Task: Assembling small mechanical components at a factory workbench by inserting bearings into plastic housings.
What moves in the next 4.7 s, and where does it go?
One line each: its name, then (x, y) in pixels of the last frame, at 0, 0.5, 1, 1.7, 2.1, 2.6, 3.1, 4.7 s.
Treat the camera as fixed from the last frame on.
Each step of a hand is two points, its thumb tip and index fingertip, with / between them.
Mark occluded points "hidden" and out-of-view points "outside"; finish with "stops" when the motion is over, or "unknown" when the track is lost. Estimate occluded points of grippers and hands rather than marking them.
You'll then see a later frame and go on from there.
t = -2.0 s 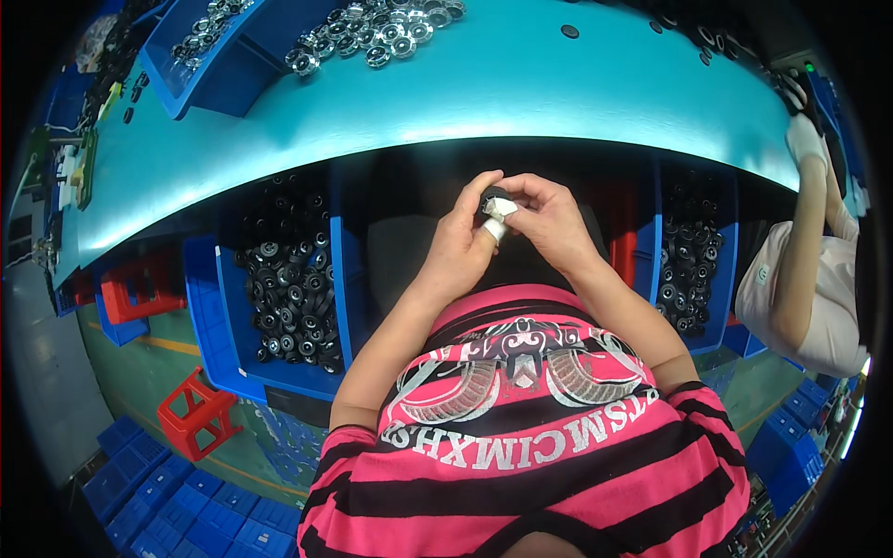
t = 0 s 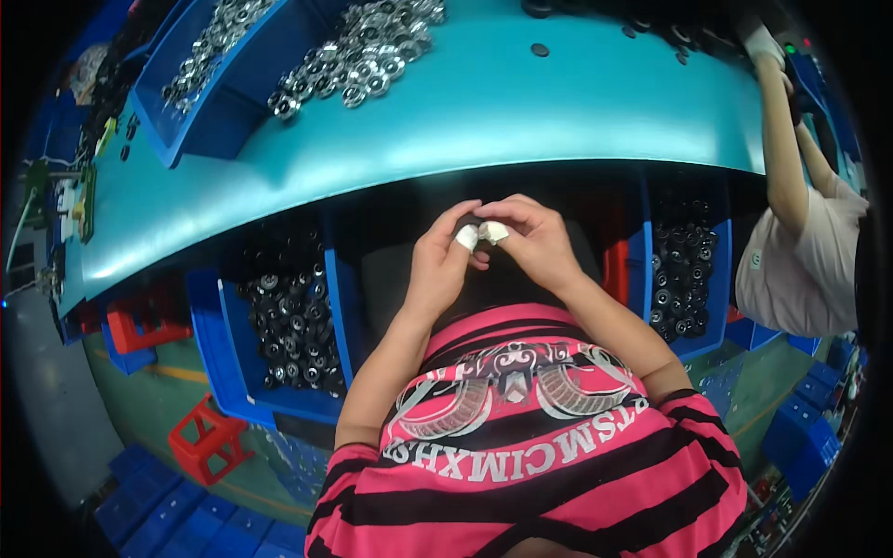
black rubber ring housing: (479, 227) (472, 221) (469, 231) (468, 232) (470, 231) (464, 234) (470, 232) (444, 233)
left hand: (471, 232)/(478, 208) (477, 240)/(472, 205) (471, 238)/(468, 213) (469, 237)/(470, 219) (473, 241)/(472, 221) (468, 239)/(466, 225) (483, 254)/(471, 210) (411, 228)/(443, 192)
right hand: (489, 229)/(479, 213) (488, 230)/(478, 215) (487, 243)/(475, 214) (492, 236)/(477, 217) (489, 229)/(478, 217) (485, 235)/(474, 221) (491, 221)/(474, 213) (462, 248)/(434, 207)

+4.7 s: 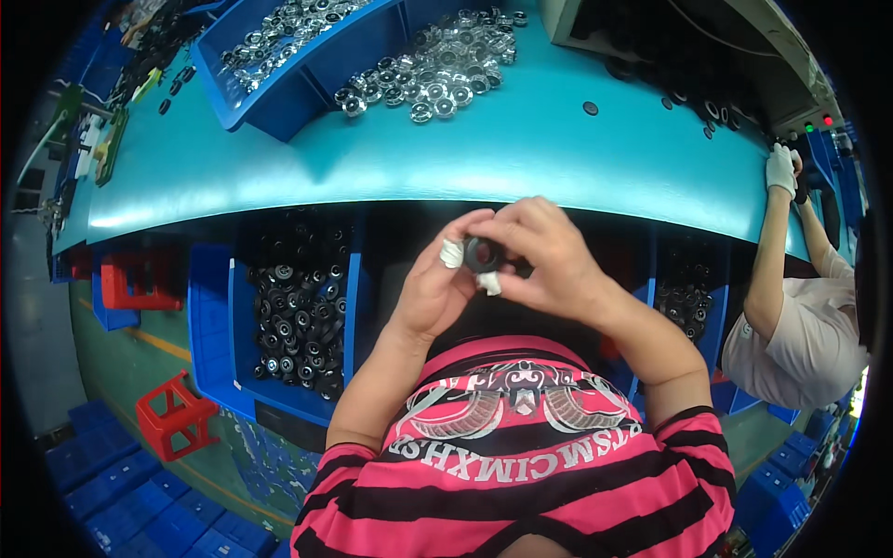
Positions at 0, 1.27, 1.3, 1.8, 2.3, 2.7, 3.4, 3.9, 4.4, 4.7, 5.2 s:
chrome bearing hub: hidden (492, 260) (491, 264) (491, 270) (471, 263) (481, 273) (483, 265) stops
left hand: (456, 243)/(487, 217) (442, 250)/(481, 234) (445, 250)/(482, 234) (473, 264)/(482, 243) (473, 262)/(479, 243) (483, 270)/(485, 250) (487, 264)/(490, 241) (479, 260)/(487, 245) stops
right hand: (497, 270)/(483, 228) (500, 265)/(496, 237) (499, 272)/(495, 245) (504, 279)/(500, 258) (503, 275)/(496, 237) (492, 286)/(484, 258) (495, 279)/(489, 251) stops

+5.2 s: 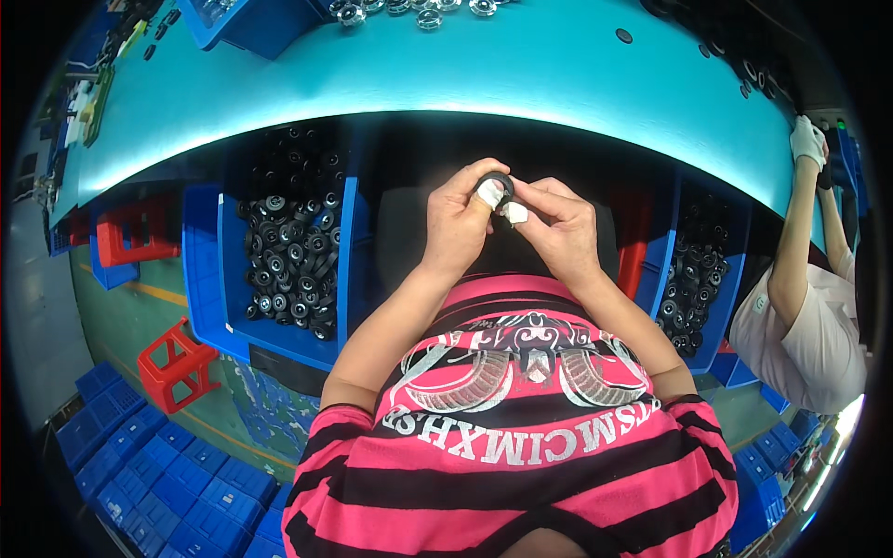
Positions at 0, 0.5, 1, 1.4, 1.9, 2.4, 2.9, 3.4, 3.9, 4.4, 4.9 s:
left hand: (494, 185)/(505, 166) (507, 212)/(511, 161) (498, 213)/(507, 169) (494, 193)/(493, 161) (489, 200)/(497, 164) (493, 221)/(507, 176) (483, 220)/(505, 178) (494, 217)/(503, 175) (483, 212)/(501, 176) (489, 212)/(499, 173) (489, 221)/(498, 176)
right hand: (512, 212)/(509, 184) (517, 197)/(506, 174) (507, 197)/(503, 183) (512, 189)/(501, 179) (511, 197)/(499, 181) (509, 202)/(502, 196) (503, 201)/(501, 195) (506, 198)/(498, 196) (501, 194)/(497, 190) (507, 190)/(494, 184) (503, 200)/(496, 196)

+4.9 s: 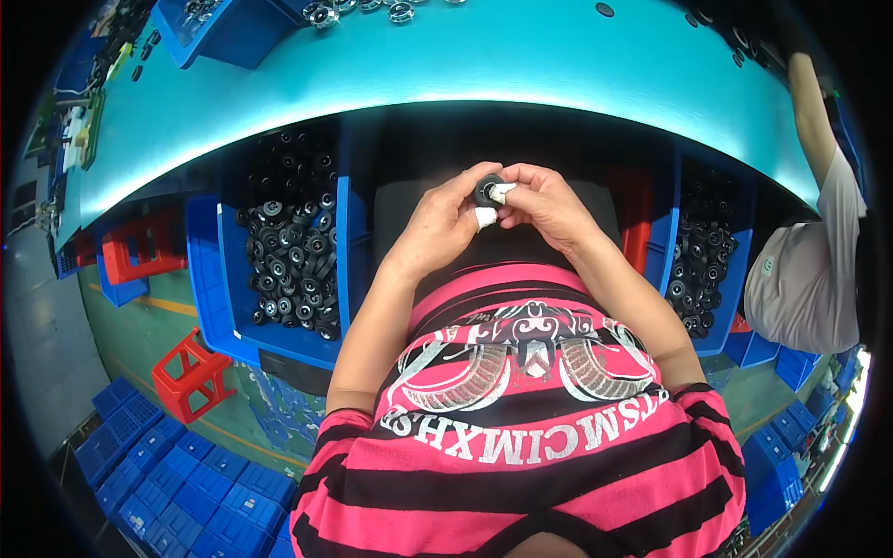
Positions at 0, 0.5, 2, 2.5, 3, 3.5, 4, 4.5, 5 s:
left hand: (487, 213)/(493, 166) (498, 214)/(501, 168) (304, 238)/(295, 207) (457, 99)/(466, 80) (496, 75)/(503, 63) (492, 80)/(497, 72) (486, 81)/(487, 72) (493, 67)/(494, 60) (495, 64)/(498, 58)
right hand: (499, 190)/(492, 187) (506, 184)/(497, 184) outside outside unknown

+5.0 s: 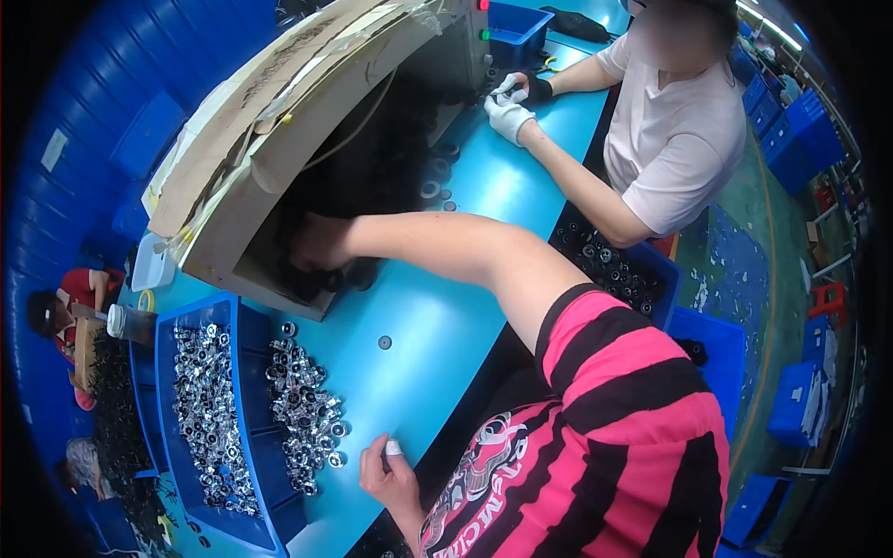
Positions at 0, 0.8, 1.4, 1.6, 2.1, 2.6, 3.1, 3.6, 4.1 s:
bunch of black rubber rings: (332, 275) (333, 279) (342, 285) (344, 289) (343, 299) stops
left hand: (388, 444)/(384, 439) (387, 444)/(384, 437) (388, 443)/(384, 437) (388, 443)/(385, 437) (389, 444)/(384, 438) (387, 449)/(357, 439) (401, 446)/(372, 438) (391, 445)/(363, 442) (397, 449)/(370, 447)
right hand: (318, 270)/(312, 267) (300, 277)/(290, 262) (334, 281)/(319, 284) (348, 281)/(334, 287) (356, 297)/(340, 299) (386, 435)/(360, 426) (387, 441)/(368, 437) outside/(336, 556) (394, 432)/(377, 428)

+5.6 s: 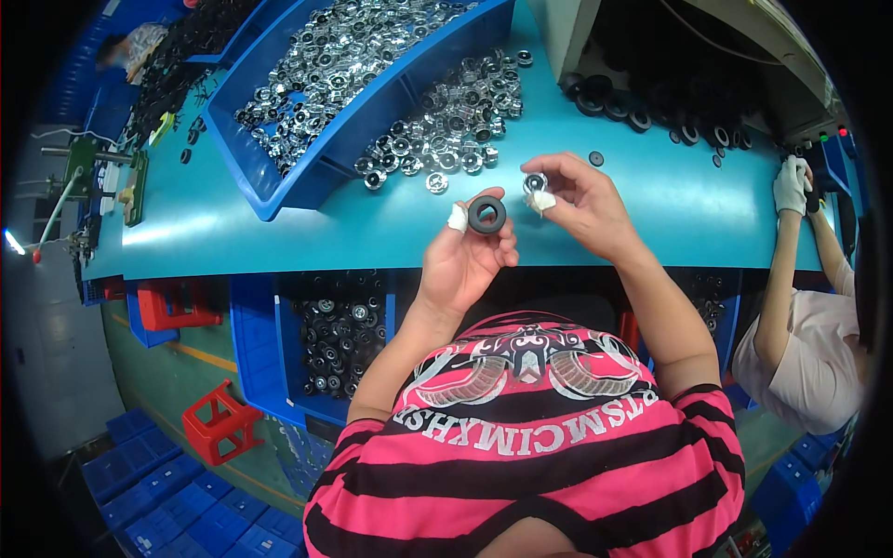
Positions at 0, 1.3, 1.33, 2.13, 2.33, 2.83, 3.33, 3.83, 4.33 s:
black rubber ring housing: (486, 215) (496, 215) (496, 216) (513, 217) (513, 214) (499, 214) (498, 218) (499, 212) (506, 213)
chrome bearing hub: (536, 183) (531, 215) (531, 214) (519, 226) (518, 222) (500, 222) (499, 221) (501, 216) (507, 215)
left hand: (452, 203)/(500, 193) (466, 209)/(504, 190) (465, 209)/(504, 191) (500, 220)/(516, 196) (511, 225)/(518, 193) (503, 221)/(509, 200) (502, 215)/(509, 200) (503, 212)/(511, 193) (518, 231)/(516, 184)
right hand: (534, 204)/(526, 169) (529, 228)/(525, 204) (532, 227)/(526, 203) (539, 232)/(527, 216) (538, 231)/(528, 216) (521, 234)/(512, 207) (519, 237)/(511, 215) (524, 228)/(511, 209) (525, 222)/(510, 202)

